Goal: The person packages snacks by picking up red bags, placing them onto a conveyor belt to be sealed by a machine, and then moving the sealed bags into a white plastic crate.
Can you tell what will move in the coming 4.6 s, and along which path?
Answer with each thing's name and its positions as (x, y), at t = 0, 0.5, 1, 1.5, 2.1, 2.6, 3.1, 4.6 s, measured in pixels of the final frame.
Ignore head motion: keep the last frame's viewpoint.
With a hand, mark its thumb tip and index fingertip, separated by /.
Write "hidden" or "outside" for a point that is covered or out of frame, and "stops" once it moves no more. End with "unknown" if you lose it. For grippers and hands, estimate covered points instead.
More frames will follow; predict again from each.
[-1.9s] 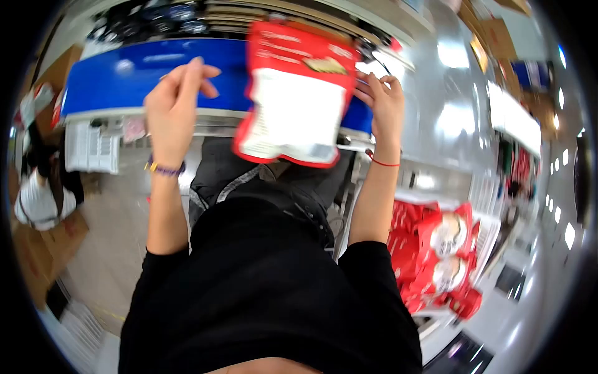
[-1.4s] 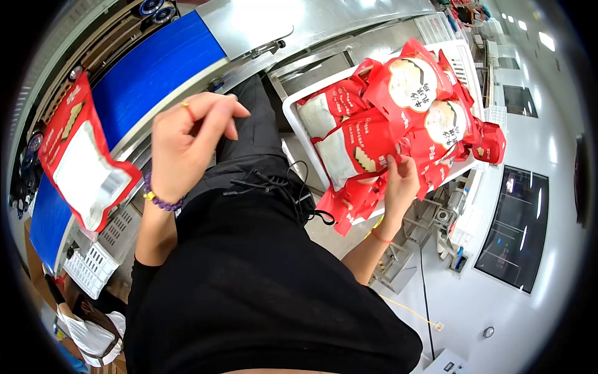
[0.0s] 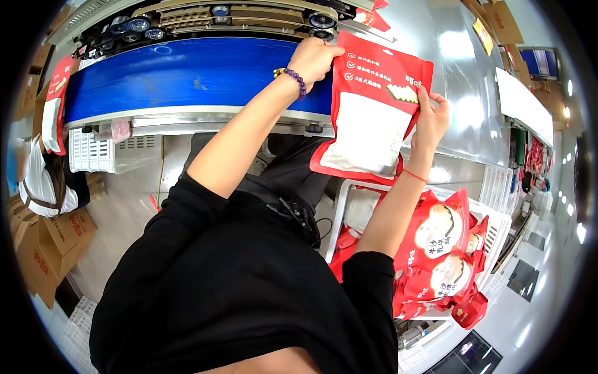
red snack bag: (374, 110) (298, 86) (74, 112) (74, 112) (74, 112) (74, 112) hidden hidden
red snack bag: (436, 229) (436, 229) (437, 232) (348, 239) (315, 167) (368, 118) (326, 94) (142, 166)
red snack bag: (447, 277) (447, 277) (447, 277) (447, 277) (447, 277) (447, 277) (447, 277) (434, 297)
left hand: (342, 49)/(340, 59) (272, 25)/(268, 39) (255, 93)/(269, 103) (327, 229)/(351, 192) (303, 117)/(305, 115) (342, 54)/(341, 64) (291, 24)/(289, 34) (337, 196)/(358, 180)
right hand: (423, 85)/(427, 92) (374, 51)/(382, 61) (398, 232)/(423, 221) (391, 244)/(402, 240) (378, 153)/(375, 144) (419, 106)/(416, 103) (383, 58)/(393, 70) (452, 309)/(456, 306)

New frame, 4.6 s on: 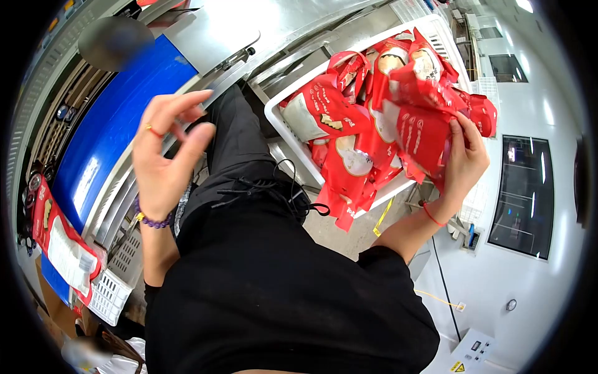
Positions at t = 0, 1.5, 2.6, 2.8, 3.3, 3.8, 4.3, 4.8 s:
red snack bag: (422, 122) (250, 60) (185, 172) (184, 180) (194, 188) (200, 175) (188, 176) (186, 162)
red snack bag: hidden (432, 97) (374, 103) stops
left hand: (206, 123)/(206, 95) (227, 66)/(211, 54) (200, 191)/(185, 160) (201, 191)/(187, 156) (199, 196)/(184, 163) (191, 192)/(182, 163) (180, 203)/(160, 161) (167, 174)/(165, 162)
right hand: (454, 119)/(456, 113) (480, 90)/(479, 78) (206, 168)/(187, 150) (194, 176)/(177, 166) (207, 181)/(208, 171) (218, 173)/(209, 170) (193, 180)/(172, 149) (202, 149)/(194, 144)

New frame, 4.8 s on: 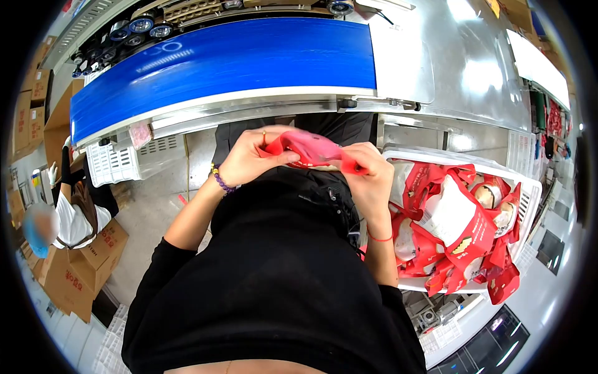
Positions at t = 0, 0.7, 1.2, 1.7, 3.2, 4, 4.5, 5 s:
red snack bag: (313, 152) (362, 121) (402, 82) (339, 64) (100, 120) (100, 120) hidden hidden
red snack bag: (458, 223) (458, 223) (458, 223) (458, 223) (398, 157) (411, 78) (339, 58) (290, 71)
left hand: (296, 151)/(300, 139) (312, 101)/(323, 98) (367, 20)/(367, 31) (262, 15)/(264, 29) (368, 148)/(373, 122) (359, 14)/(359, 24) (250, 28)/(255, 48) (344, 150)/(334, 173)
right hand: (339, 159)/(339, 151) (427, 117)/(424, 110) (449, 58)/(458, 54) (382, 12)/(396, 16) (400, 169)/(423, 146) (449, 56)/(457, 63) (378, 13)/(392, 17) (454, 188)/(463, 193)

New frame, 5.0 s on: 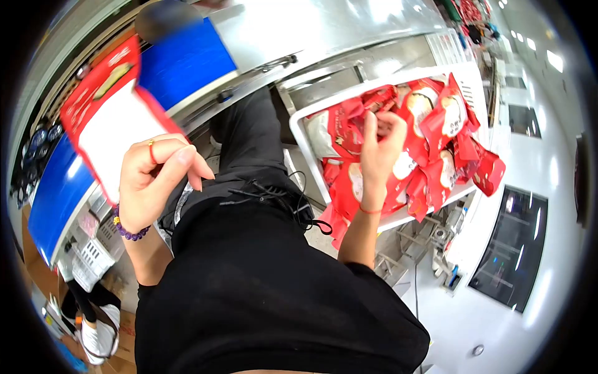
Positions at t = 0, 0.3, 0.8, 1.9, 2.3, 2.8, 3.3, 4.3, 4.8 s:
red snack bag: (447, 117) (447, 117) (450, 122) (180, 137) (194, 55) (183, 44) hidden hidden hidden
red snack bag: (420, 108) (420, 108) (420, 108) (420, 108) (420, 108) (420, 108) (420, 108) (392, 143) (226, 111)
left hand: (189, 150)/(201, 173) (253, 151)/(254, 171) (231, 164)/(239, 175) (201, 124)/(193, 99) (194, 41)/(197, 50) (159, 26)/(165, 33) (80, 121)/(95, 121) (297, 164)/(290, 83) (182, 110)/(188, 94)
right hand: (369, 112)/(381, 112) (474, 179)/(484, 187) (453, 143)/(457, 135) (264, 126)/(268, 105) (289, 23)/(292, 26) outside (202, 19)/(215, 8) (416, 142)/(438, 144) (263, 110)/(268, 83)

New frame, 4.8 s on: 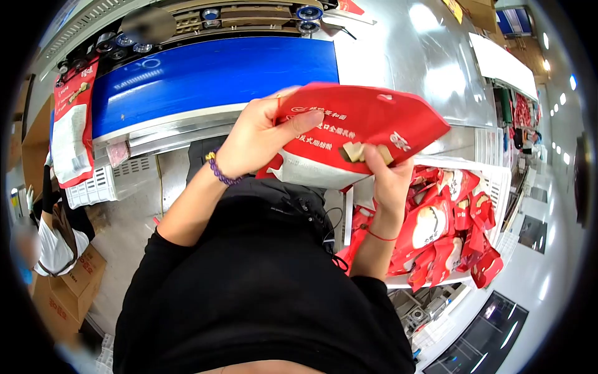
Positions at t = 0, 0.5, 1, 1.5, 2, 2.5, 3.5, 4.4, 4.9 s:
red snack bag: (350, 136) (368, 98) (322, 77) (248, 85) (248, 85) (248, 85) (248, 85) hidden hidden
red snack bag: (425, 227) (425, 227) (425, 227) (425, 227) (431, 225) (404, 236) (366, 94) (281, 86) (281, 86)
left hand: (320, 115)/(323, 104) (329, 45)/(325, 57) (269, 21)/(267, 45) (215, 88)/(223, 112) (359, 140)/(350, 154) (365, 236)/(403, 197) (328, 45)/(325, 53) (220, 51)/(231, 60) (344, 126)/(341, 134)
right hand: (368, 148)/(377, 130) (409, 75)/(401, 76) (359, 33)/(372, 47) (321, 52)/(327, 51) (409, 245)/(419, 237) (435, 252)/(440, 235) (408, 72)/(411, 74) (386, 118)/(399, 108) (433, 181)/(434, 190)

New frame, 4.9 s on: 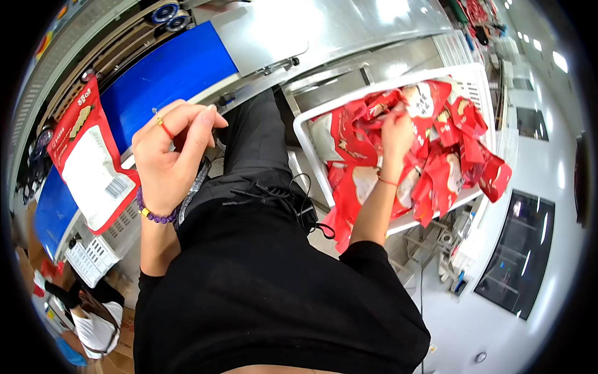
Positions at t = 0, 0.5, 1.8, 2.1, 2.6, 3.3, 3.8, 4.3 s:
red snack bag: (388, 117) (369, 190) (209, 124) (210, 81) (258, 39) (202, 61) (142, 104) (142, 104)
red snack bag: (425, 105) (425, 105) (425, 105) (425, 105) (425, 105) (425, 105) (412, 107) (428, 117)
left hand: (206, 109)/(211, 118) (283, 174)/(296, 93) (171, 107)/(178, 100) (176, 72)/(179, 71) (208, 25)/(219, 37) (136, 48)/(145, 55) (99, 90)/(107, 74) (172, 93)/(177, 82)
right hand: (392, 106)/(399, 115) (378, 173)/(389, 159) (272, 72)/(264, 68) (285, 48)/(286, 47) (313, 2)/(327, 4) (229, 1)/(245, 0) (401, 108)/(415, 92) (445, 116)/(445, 117)

